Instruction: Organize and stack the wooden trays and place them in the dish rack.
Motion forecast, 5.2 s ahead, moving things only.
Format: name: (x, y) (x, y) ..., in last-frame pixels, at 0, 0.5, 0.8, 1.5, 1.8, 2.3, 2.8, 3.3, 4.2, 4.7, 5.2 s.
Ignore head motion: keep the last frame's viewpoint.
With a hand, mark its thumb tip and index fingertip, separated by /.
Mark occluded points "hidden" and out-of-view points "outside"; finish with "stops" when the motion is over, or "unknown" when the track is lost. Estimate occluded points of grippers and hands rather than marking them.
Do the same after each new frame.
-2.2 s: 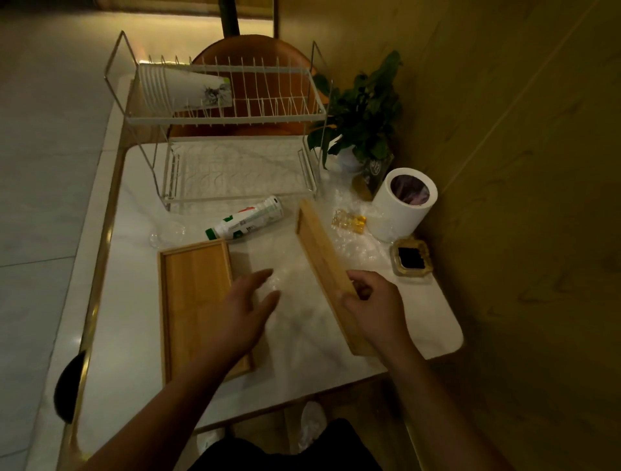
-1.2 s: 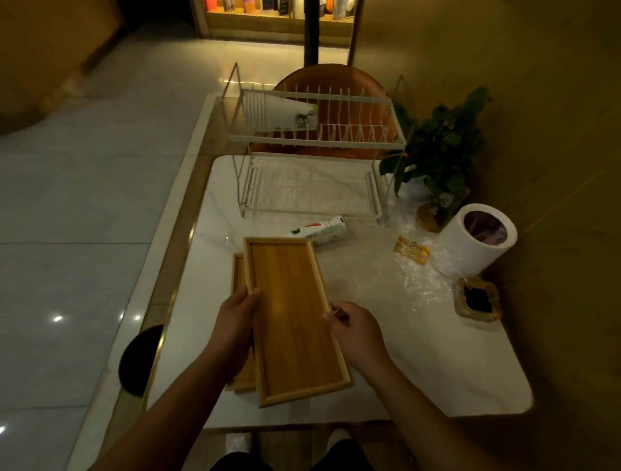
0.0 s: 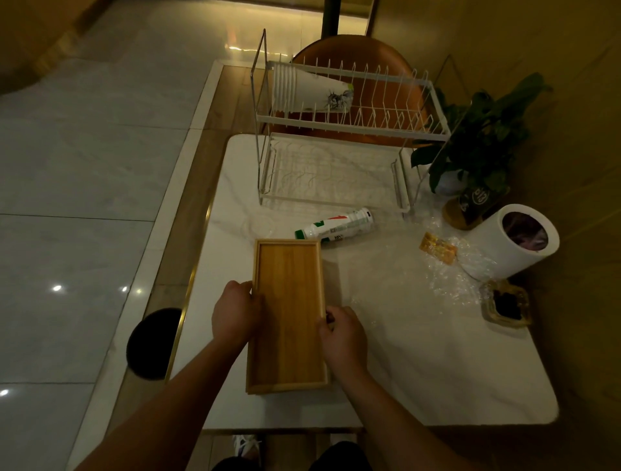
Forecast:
wooden tray: (288, 314) (288, 313) (288, 312) (286, 312) (285, 312) (285, 315) (284, 316) (285, 315) (305, 264) (317, 195) (301, 169)
stack of wooden trays: hidden hidden hidden hidden hidden hidden hidden (283, 406) (272, 340) (305, 243) (286, 199)
left hand: (255, 290)/(254, 289) (264, 308)/(247, 292) (271, 321)/(271, 306) (264, 334)/(260, 315) (260, 338)/(255, 314) (264, 345)/(252, 318) (259, 342)/(249, 316) (260, 343)/(253, 316) (259, 268)/(266, 259) (246, 191)/(243, 187) (258, 141)/(258, 138)
right hand: (320, 315)/(322, 314) (315, 324)/(330, 310) (318, 324)/(312, 310) (312, 324)/(312, 320) (312, 324)/(309, 321) (311, 329)/(306, 327) (306, 335)/(308, 329) (301, 317)/(305, 304) (318, 271)/(325, 256) (328, 191)/(330, 187) (309, 162)/(320, 156)

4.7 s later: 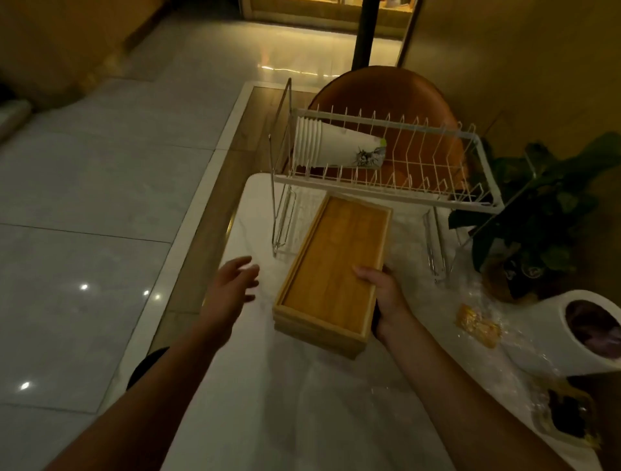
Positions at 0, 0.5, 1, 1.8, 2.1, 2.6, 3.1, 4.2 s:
wooden tray: (337, 265) (321, 226) (322, 221) (321, 218) (321, 218) (317, 216) (311, 212) (308, 210)
stack of wooden trays: (318, 340) (307, 278) (315, 269) (322, 266) (322, 265) (319, 263) (312, 263) (308, 260)
left hand: (255, 261)/(253, 252) (273, 199)/(275, 193) (274, 227)/(264, 225) (293, 247)/(289, 252) (293, 242)/(290, 252) (291, 242)/(287, 251) (286, 241)/(283, 251) (281, 237)/(282, 251)
right hand: (349, 266)/(352, 254) (330, 221)/(343, 211) (329, 214)/(331, 208) (333, 208)/(338, 207) (334, 217)/(341, 217) (329, 215)/(336, 211) (329, 209)/(332, 202) (333, 233)/(330, 230)

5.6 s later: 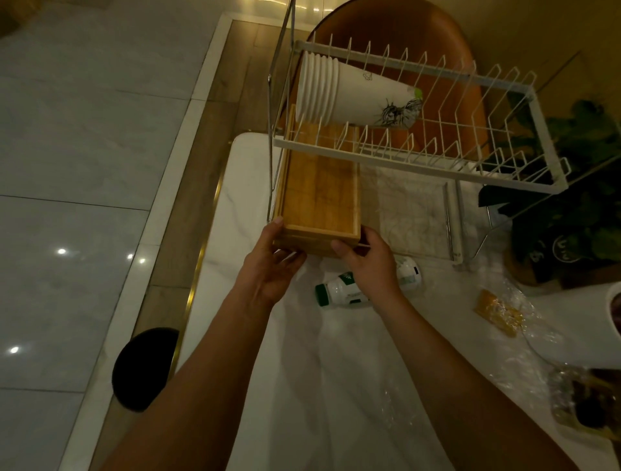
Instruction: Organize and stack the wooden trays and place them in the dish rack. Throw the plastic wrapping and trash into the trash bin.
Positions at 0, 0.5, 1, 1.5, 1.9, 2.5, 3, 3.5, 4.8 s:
clear plastic wrapping: (509, 350) (509, 350) (509, 350) (509, 350) (474, 383) outside outside outside (434, 432)
small orange packet: (499, 313) (499, 313) (499, 313) (499, 313) (499, 313) (499, 313) (499, 313) (499, 313) (463, 358)
left hand: (284, 220)/(282, 235) (286, 221)/(282, 238) (269, 251)/(263, 252) (362, 431)/(362, 386) (405, 433)/(397, 378) (429, 458)/(416, 428) (458, 450)/(460, 415) outside/(505, 422) (404, 404)/(388, 376)
right hand: (333, 239)/(345, 225) (332, 243)/(348, 224) (367, 278)/(376, 260) (471, 412)/(525, 383) (456, 421)/(483, 390) outside outside outside/(548, 453) (481, 388)/(479, 361)

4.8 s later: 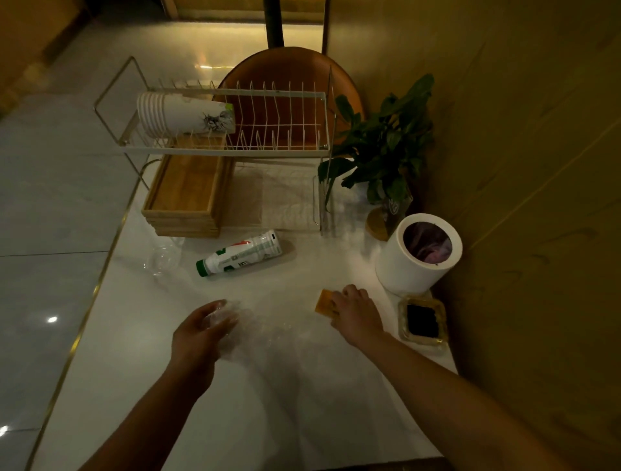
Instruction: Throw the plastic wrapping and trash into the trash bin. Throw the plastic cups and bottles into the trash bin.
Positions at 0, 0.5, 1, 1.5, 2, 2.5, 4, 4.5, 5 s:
clear plastic wrapping: (238, 328) (211, 393) outside outside outside outside (117, 377) stops
small orange packet: (328, 304) (303, 327) (209, 403) outside outside outside hidden hidden hidden
left hand: (234, 321)/(227, 306) (207, 377)/(193, 357) outside outside outside outside (86, 381)/(87, 363) outside/(10, 401) outside
right hand: (335, 321)/(336, 302) (304, 347)/(310, 319) (197, 447)/(204, 402) outside outside outside (102, 379)/(116, 369) (7, 397)/(31, 387) outside

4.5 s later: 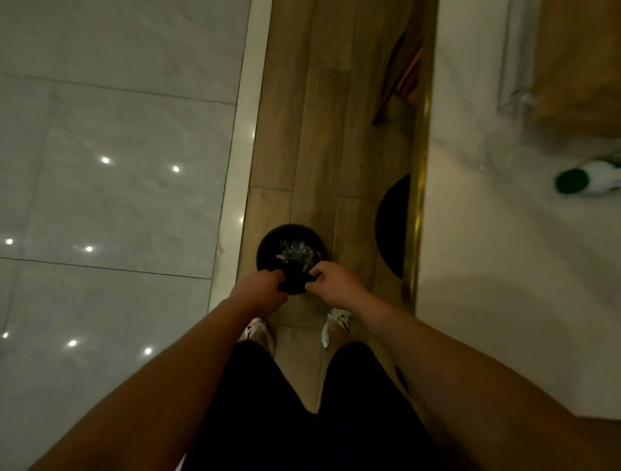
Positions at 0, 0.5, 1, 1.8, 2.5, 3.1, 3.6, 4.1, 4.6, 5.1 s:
white bottle with green cap: (594, 178) (594, 178) (594, 178) (594, 178) (595, 172) (592, 232) (618, 246) outside (575, 325) (466, 395)
clear plastic cup: (515, 157) (515, 157) (515, 157) (515, 157) (515, 157) (523, 171) (545, 223) (557, 293) (503, 380) outside
left hand: (283, 294)/(282, 281) (296, 365)/(297, 338) (371, 379)/(371, 356) (512, 284)/(503, 257) (539, 187)/(513, 124) (535, 196)/(519, 139) (554, 248)/(533, 187) (562, 314)/(532, 259) (513, 397)/(470, 345) outside/(336, 456)
right hand: (303, 284)/(309, 274) (386, 353)/(389, 333) (492, 452)/(493, 426) outside outside outside outside outside outside outside/(512, 410)

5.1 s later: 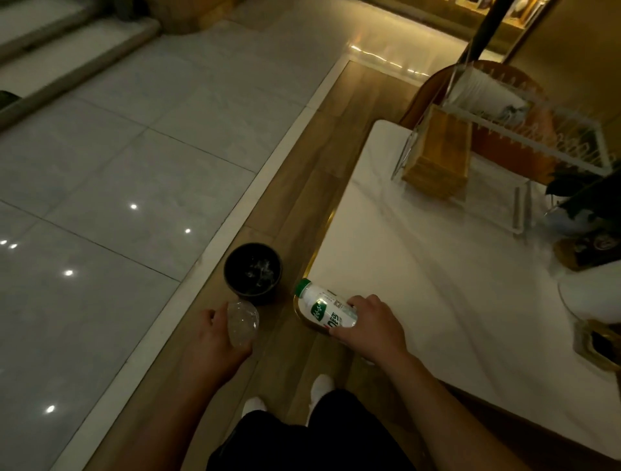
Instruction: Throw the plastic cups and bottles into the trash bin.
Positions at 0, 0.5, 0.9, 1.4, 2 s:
white bottle with green cap: (328, 309) (317, 265) (278, 233) (247, 226) (266, 248)
clear plastic cup: (242, 322) (234, 291) (223, 259) (208, 247) (243, 259)
left hand: (253, 342)/(228, 299) (246, 308)/(222, 267) (226, 271)/(216, 237) (207, 251)/(205, 227) (238, 263)/(239, 249)
right hand: (328, 329)/(347, 302) (317, 285)/(331, 263) (280, 257)/(298, 244) (247, 247)/(269, 244) (262, 261)/(278, 263)

